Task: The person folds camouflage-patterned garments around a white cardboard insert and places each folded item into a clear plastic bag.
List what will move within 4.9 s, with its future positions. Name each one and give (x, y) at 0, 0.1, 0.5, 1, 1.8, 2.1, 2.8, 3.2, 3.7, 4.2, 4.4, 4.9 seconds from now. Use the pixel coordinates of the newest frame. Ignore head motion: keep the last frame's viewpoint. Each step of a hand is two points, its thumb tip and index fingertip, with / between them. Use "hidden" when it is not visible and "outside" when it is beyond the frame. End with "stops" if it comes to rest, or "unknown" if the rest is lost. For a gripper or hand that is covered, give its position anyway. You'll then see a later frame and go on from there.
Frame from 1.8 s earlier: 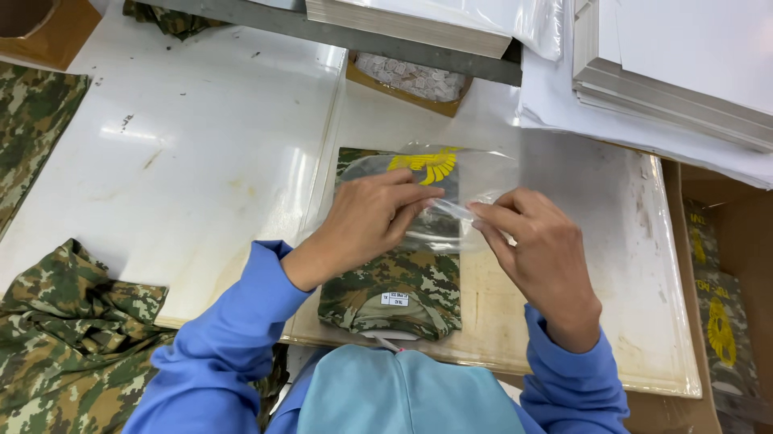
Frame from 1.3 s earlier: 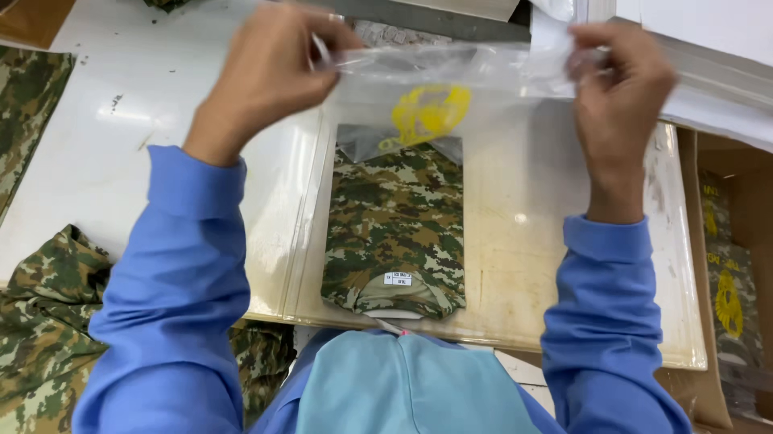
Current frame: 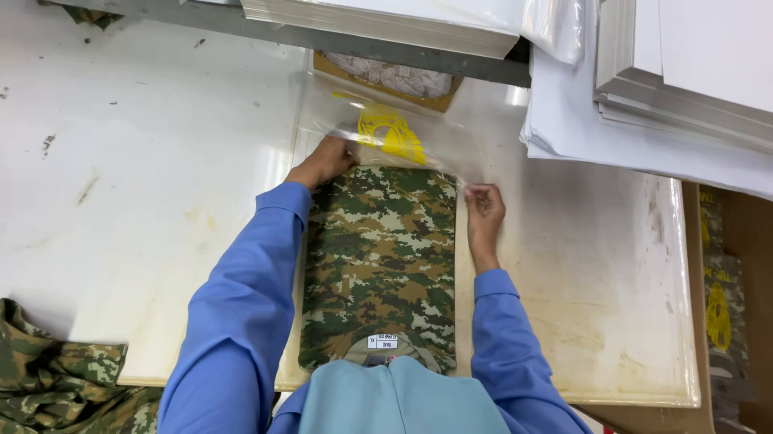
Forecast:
clear plastic bag with yellow emblem: (393, 133) (403, 135) (405, 127) (397, 133) (388, 129) (398, 133) (388, 138) (382, 141) (374, 140) (387, 168) (388, 186) (379, 192)
left hand: (361, 159)/(362, 140) (357, 158)/(359, 140) (334, 162)/(338, 128) (316, 166)/(302, 134) (327, 184)/(327, 177) (333, 186)/(337, 184) (320, 189)/(315, 194) (315, 191)/(314, 186) (281, 220)/(278, 195) (332, 230)/(324, 228) (333, 264)/(327, 261) (318, 278)/(312, 265)
right hand: (469, 191)/(472, 186) (482, 189)/(486, 187) (460, 209)/(461, 207) (431, 236)/(434, 230) (330, 157)/(329, 158) (330, 184)/(327, 186) (425, 212)/(409, 204) (320, 219)/(322, 186) (371, 234)/(364, 221) (448, 219)/(449, 220) (455, 247)/(453, 250) (454, 280)/(451, 269)

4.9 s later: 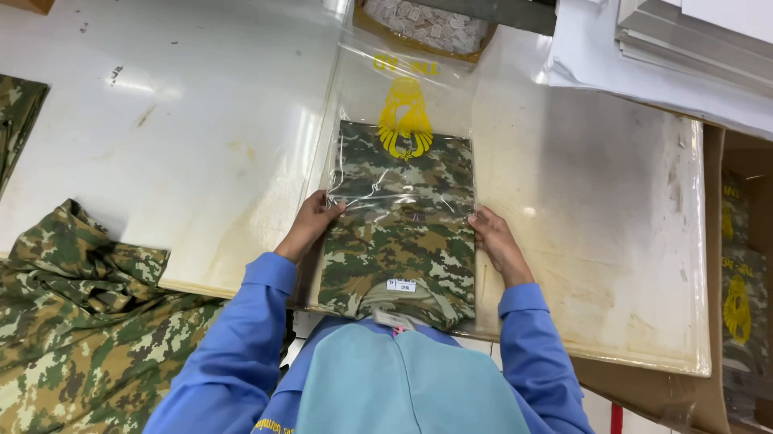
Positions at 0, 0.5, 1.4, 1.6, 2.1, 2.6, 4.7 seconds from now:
clear plastic bag with yellow emblem: (405, 130) (411, 143) (410, 208) (417, 178) (419, 176) (410, 172) outside
camouflage T-shirt: (401, 219) (401, 219) (412, 200) (423, 164) (429, 164) (425, 161) outside
left hand: (342, 207)/(337, 198) (342, 227)/(345, 235) (337, 281)/(325, 299) (324, 261)/(317, 246) (346, 249)/(344, 243) (375, 233)/(380, 232) (503, 272)/(495, 245)
right hand: (469, 219)/(467, 211) (485, 263)/(474, 253) (460, 310)/(463, 315) (468, 294)/(474, 288) (478, 283)/(466, 273) (473, 283)/(463, 275) outside

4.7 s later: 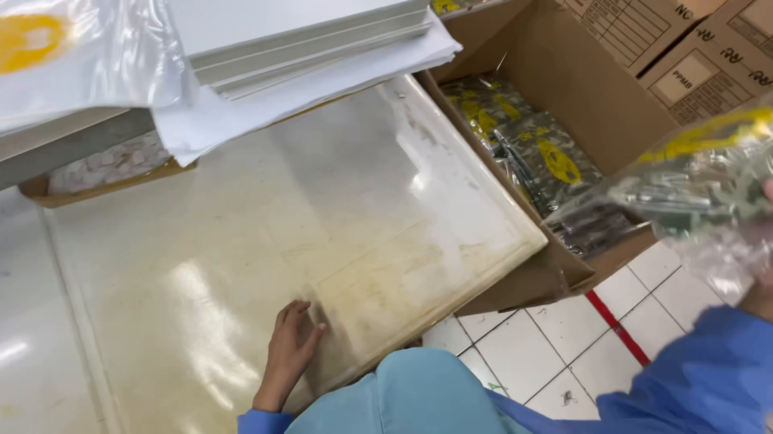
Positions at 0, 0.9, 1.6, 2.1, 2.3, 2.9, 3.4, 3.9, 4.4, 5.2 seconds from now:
clear plastic bag with yellow emblem: (700, 187) (491, 112) stops
camouflage T-shirt: (700, 181) (491, 112) stops
camouflage T-shirt: outside outside outside outside outside outside (206, 234) (218, 221) (219, 309) (219, 290)
left hand: (322, 326)/(309, 303) (283, 405)/(250, 398) outside outside outside outside outside (149, 368)/(93, 377) outside unknown
right hand: (765, 188)/(763, 179) (500, 167)/(501, 153) outside outside outside outside (220, 223)/(205, 211) (226, 358)/(183, 331) (298, 249)/(291, 236) unknown

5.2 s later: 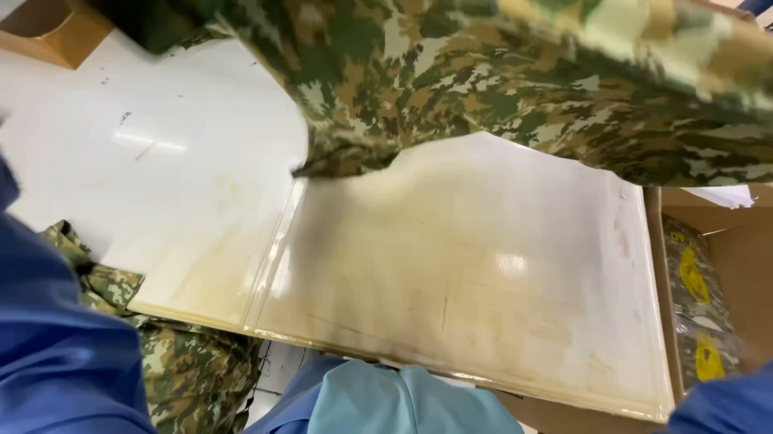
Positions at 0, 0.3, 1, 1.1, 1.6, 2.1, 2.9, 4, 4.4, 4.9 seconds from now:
camouflage T-shirt: (394, 225) (395, 220) (396, 260) (406, 257) (398, 264) (396, 257) (411, 251) stops
white cardboard insert: (648, 73) (648, 73) (648, 73) (648, 73) (648, 73) (648, 73) (655, 50) (674, 33) (522, 177) (474, 289)

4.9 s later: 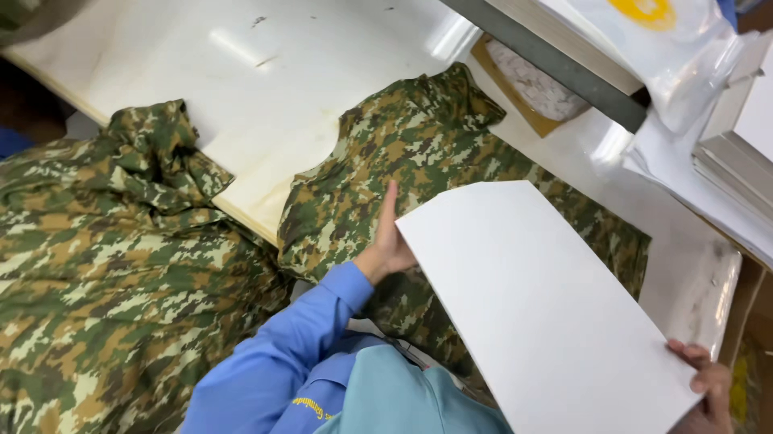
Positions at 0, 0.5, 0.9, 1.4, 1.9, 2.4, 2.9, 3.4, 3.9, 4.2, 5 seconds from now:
camouflage T-shirt: (447, 181) (447, 181) (447, 181) (447, 181) (447, 181) (447, 181) (462, 251) (486, 240) (476, 223) (487, 230) (487, 232)
white cardboard insert: (543, 313) (411, 212) (397, 209) (394, 205) (393, 206) (396, 210) (398, 200) (381, 158) (315, 161) stops
left hand: (388, 179)/(458, 207) (309, 189)/(309, 182) (290, 217)/(290, 198) (288, 213)/(287, 206) (285, 211)/(276, 200) (291, 216)/(283, 201) (323, 292)/(309, 271) (383, 169)/(397, 169) (303, 206)/(267, 178) (382, 199)/(389, 169) (443, 230)/(442, 223)
right hand: (714, 385)/(692, 396) (487, 226)/(511, 204) (471, 211)/(487, 196) (463, 202)/(484, 189) (469, 205)/(486, 187) (473, 208)/(490, 191) (439, 253)/(427, 225) (458, 247)/(443, 218) (439, 251)/(453, 226) (439, 254)/(453, 229) (649, 328)/(631, 330)

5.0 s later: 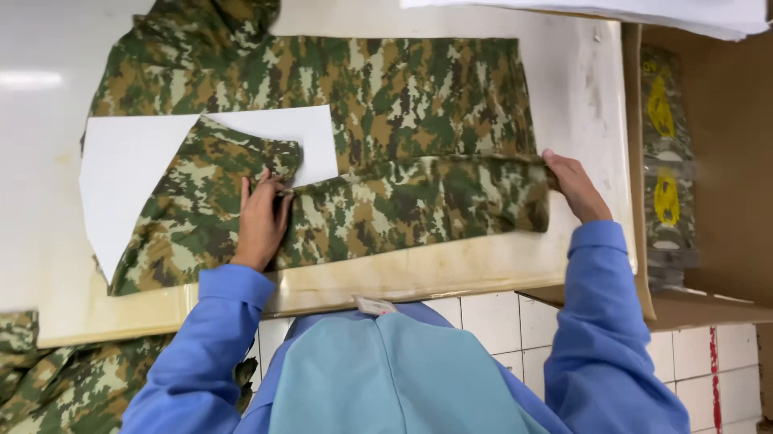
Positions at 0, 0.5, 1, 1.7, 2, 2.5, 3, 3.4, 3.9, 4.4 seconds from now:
camouflage T-shirt: (344, 157) (336, 161) (344, 177) (336, 190) (332, 191) (331, 200) (322, 195) (322, 195) (344, 186) (340, 184)
left hand: (292, 198)/(284, 193) (281, 199)/(289, 173) (174, 9)/outside (172, 259)/(192, 245) (298, 189)/(296, 168) (325, 190)/(322, 178) (345, 201)/(343, 183) (313, 257)/(310, 239) (134, 293)/(131, 263) (134, 248)/(116, 244)
right hand: (540, 150)/(529, 156) (525, 171)/(537, 164) (515, 41)/(512, 56) (534, 134)/(534, 122) (519, 163)/(517, 153) (542, 160)/(534, 145) (502, 144)/(516, 110) (455, 175)/(459, 142) (193, 304)/(198, 295) (132, 252)/(140, 244)

